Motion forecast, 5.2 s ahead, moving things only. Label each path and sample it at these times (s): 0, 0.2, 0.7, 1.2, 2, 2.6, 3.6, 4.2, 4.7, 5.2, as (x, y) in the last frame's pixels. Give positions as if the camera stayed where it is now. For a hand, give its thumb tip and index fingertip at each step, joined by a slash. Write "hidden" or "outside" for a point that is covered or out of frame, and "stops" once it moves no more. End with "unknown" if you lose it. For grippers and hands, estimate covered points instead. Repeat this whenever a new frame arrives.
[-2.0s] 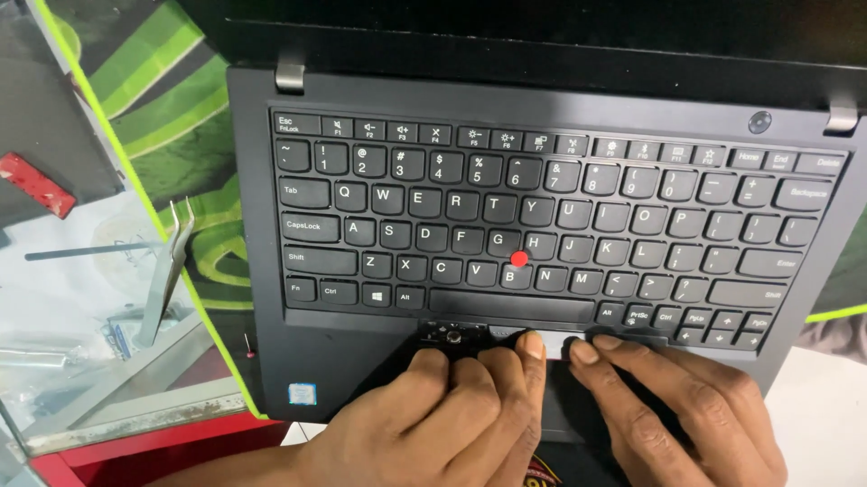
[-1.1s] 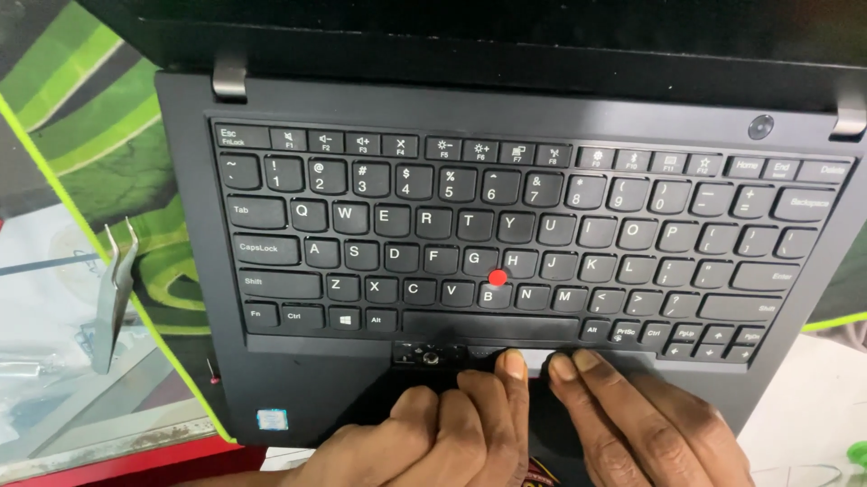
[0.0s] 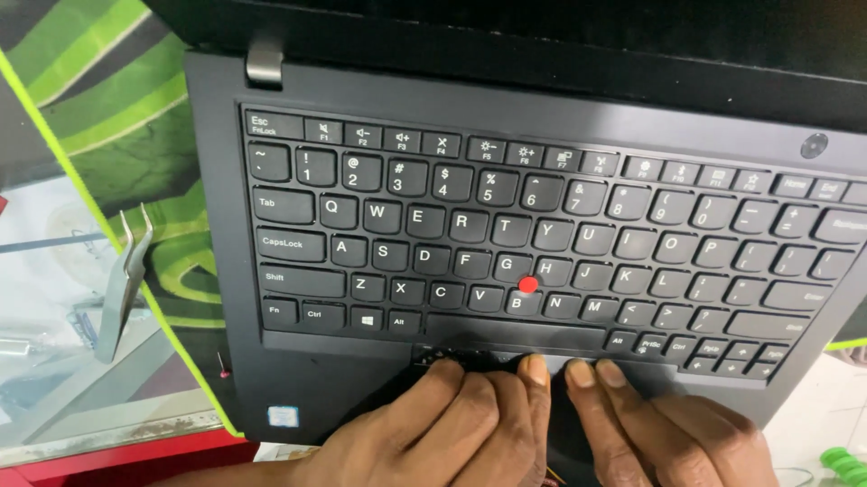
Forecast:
small trackpad button cap with red underside: outside outside outside outside outside outside (47, 367) outside outside outside
left hand: (537, 401)/(537, 358) (538, 394)/(535, 362) (569, 430)/(547, 380) (565, 450)/(539, 401) (563, 467)/(538, 432) (439, 406)/(408, 401) (37, 362)/outside outside outside outside
right hand: (583, 413)/(578, 371) (561, 420)/(573, 366) (576, 431)/(590, 364) (578, 425)/(590, 366) (575, 417)/(611, 369) (562, 414)/(581, 361) outside outside/(437, 476) outside outside

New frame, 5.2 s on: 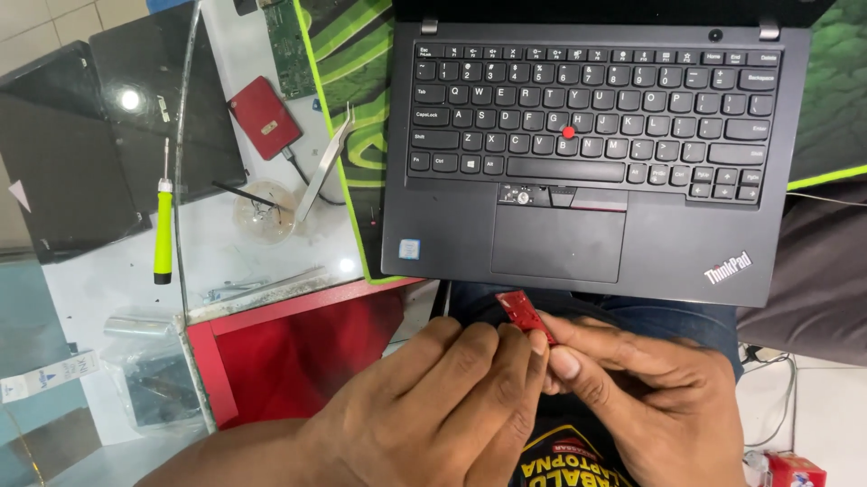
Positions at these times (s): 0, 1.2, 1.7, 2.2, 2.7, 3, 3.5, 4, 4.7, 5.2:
small trackpad button cap with red underside: (524, 315) (536, 328) (544, 345) (540, 347) (543, 350) (546, 352) (545, 357) (555, 339) (557, 344) (561, 331)
left hand: (536, 366)/(540, 340) (490, 338)/(500, 307) (511, 325)/(501, 325) (517, 340)/(507, 325) (511, 329)/(497, 347) (516, 340)/(505, 352) (504, 334)/(496, 354) (523, 320)/(512, 314) (529, 329)/(534, 316) (530, 324)/(547, 319)
right hand: (550, 359)/(541, 319) (552, 349)/(558, 314) (568, 363)/(543, 343) (564, 366)/(545, 347) (562, 368)/(540, 352) (573, 359)/(543, 349) (567, 379)/(552, 355) (575, 356)/(585, 331) (580, 356)/(571, 337) (584, 356)/(582, 327)

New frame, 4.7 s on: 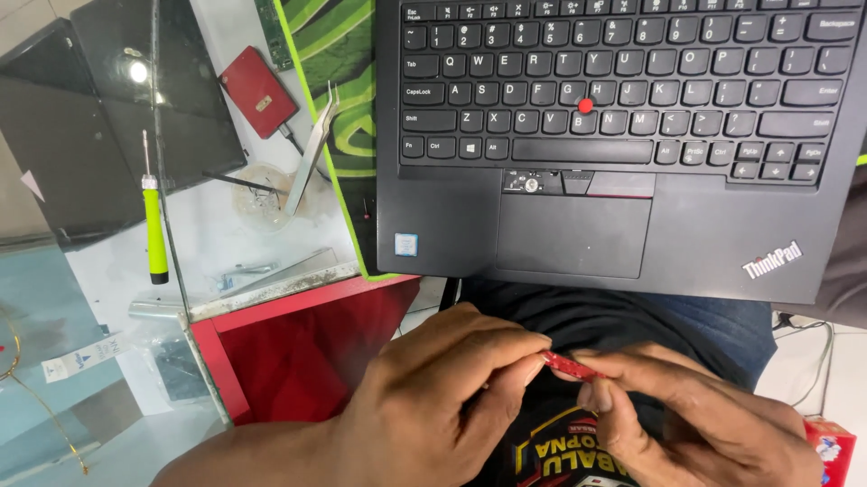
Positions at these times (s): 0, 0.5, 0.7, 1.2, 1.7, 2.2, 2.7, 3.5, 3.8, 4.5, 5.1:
small trackpad button cap with red underside: (568, 365) (573, 348) (573, 347) (562, 344) (556, 348) (564, 343) (555, 357) (558, 352) (550, 353) (557, 355) (563, 353)
left hand: (535, 354)/(540, 338) (536, 346)/(557, 339) (536, 348)/(553, 340) (536, 340)/(549, 341) (537, 340)/(535, 354) (539, 337)/(544, 334) (542, 323)/(528, 335) (548, 328)/(546, 332) (538, 331)/(525, 348) (535, 339)/(529, 352) (547, 340)/(535, 343)
right hand: (595, 370)/(586, 349) (600, 369)/(599, 336) (589, 366)/(584, 337) (567, 359)/(569, 338) (554, 364)/(554, 346) (570, 359)/(570, 337) (557, 378)/(561, 343) (549, 395)/(570, 350) (543, 391)/(568, 348) (546, 389)/(576, 342) (556, 376)/(580, 339)

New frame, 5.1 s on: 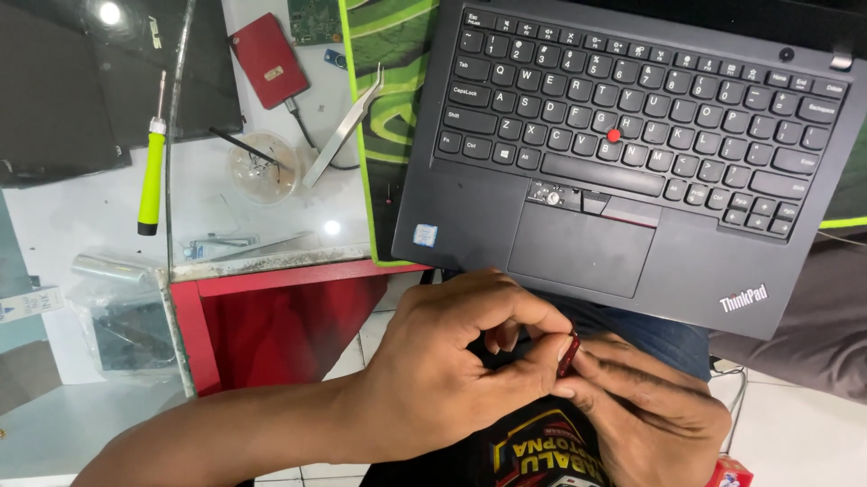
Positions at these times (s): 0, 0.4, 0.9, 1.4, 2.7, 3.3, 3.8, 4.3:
small trackpad button cap with red underside: (569, 356) (564, 350) (552, 349) (568, 346) (566, 347) (584, 340) (569, 347) (569, 347)
left hand: (565, 339)/(557, 339) (552, 348)/(551, 350) (538, 341)/(530, 339) (554, 345)/(554, 346) (552, 332)/(534, 349) (575, 333)/(570, 304) (564, 321)/(550, 319) (553, 334)/(547, 344)
right hand: (550, 379)/(577, 346) (556, 390)/(570, 350) (540, 384)/(563, 342) (550, 379)/(569, 345) (582, 380)/(561, 357) (585, 371)/(586, 340) (567, 379)/(574, 342) (553, 367)/(560, 347)

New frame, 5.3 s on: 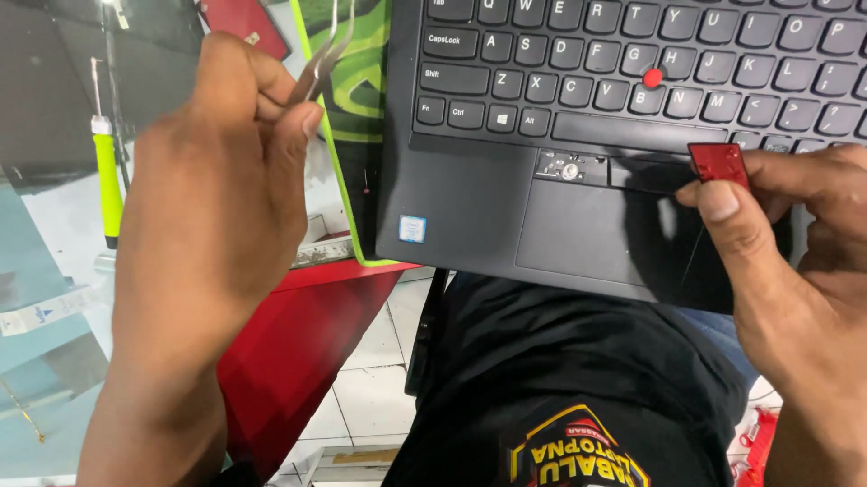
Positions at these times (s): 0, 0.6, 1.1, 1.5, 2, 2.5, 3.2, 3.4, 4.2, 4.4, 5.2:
small trackpad button cap with red underside: (719, 168) (675, 146) (679, 142) (685, 141) (690, 142) (693, 140) (694, 141) (694, 141) (690, 139) stops
curved metal tweezers: (312, 78) (470, 184) (511, 203) (534, 232) (530, 229) (546, 235) (544, 234) (543, 234) (543, 227) (537, 232) (544, 230)
left hand: (301, 112)/(278, 120) (512, 181)/(494, 182) (544, 200)/(510, 195) (563, 220)/(515, 237) (559, 220)/(510, 244) (574, 238)/(532, 262) (569, 241)/(524, 277) (565, 242)/(524, 272) (572, 235)/(525, 260) (560, 233)/(512, 265) (566, 228)/(518, 256)
right hand: (712, 181)/(703, 187) (665, 144)/(665, 142) (668, 145)/(672, 133) (672, 144)/(676, 134) (675, 143)/(680, 135) (676, 140)/(683, 134) (680, 142)/(686, 135) (679, 142)/(685, 136) (677, 142)/(676, 130) stops

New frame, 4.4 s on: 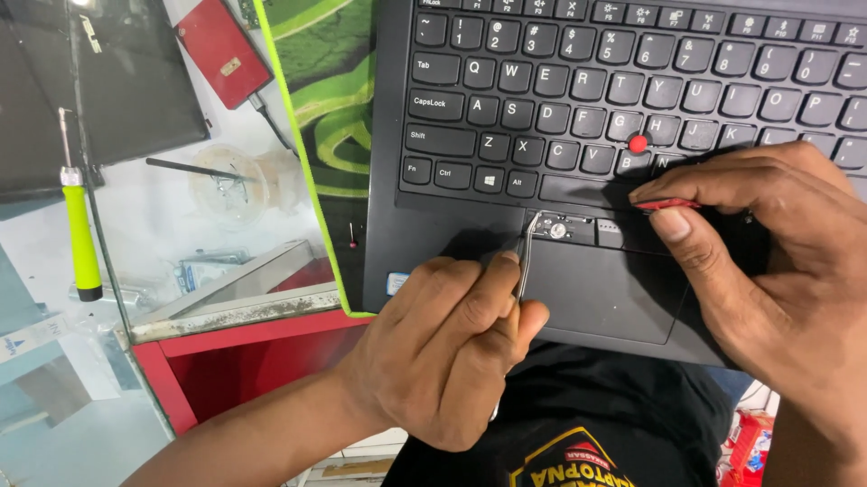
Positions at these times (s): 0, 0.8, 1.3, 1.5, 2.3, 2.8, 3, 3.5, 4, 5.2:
small trackpad button cap with red underside: (668, 204) (664, 206) (663, 209) (663, 208) (663, 208) (662, 208) (663, 208) (660, 206) (660, 207) (716, 353)
curved metal tweezers: (516, 304) (523, 308) (542, 301) (516, 284) (510, 287) (511, 282) (506, 274) (485, 258) (185, 209) (475, 342)
left hand: (540, 310)/(492, 336) (544, 308)/(498, 334) (575, 307)/(526, 318) (551, 287)/(516, 278) (546, 293)/(506, 283) (543, 285)/(506, 280) (538, 273)/(499, 278) (517, 253)/(488, 255) (373, 293)/(343, 291) (513, 352)/(459, 359)
right hand: (653, 205)/(654, 193) (651, 206)/(651, 193) (651, 207)/(650, 197) (651, 207)/(651, 196) (648, 207)/(648, 195) (648, 209)/(648, 195) (648, 209)/(647, 195) (647, 206)/(649, 195) (647, 207)/(648, 197) (695, 365)/(677, 351)

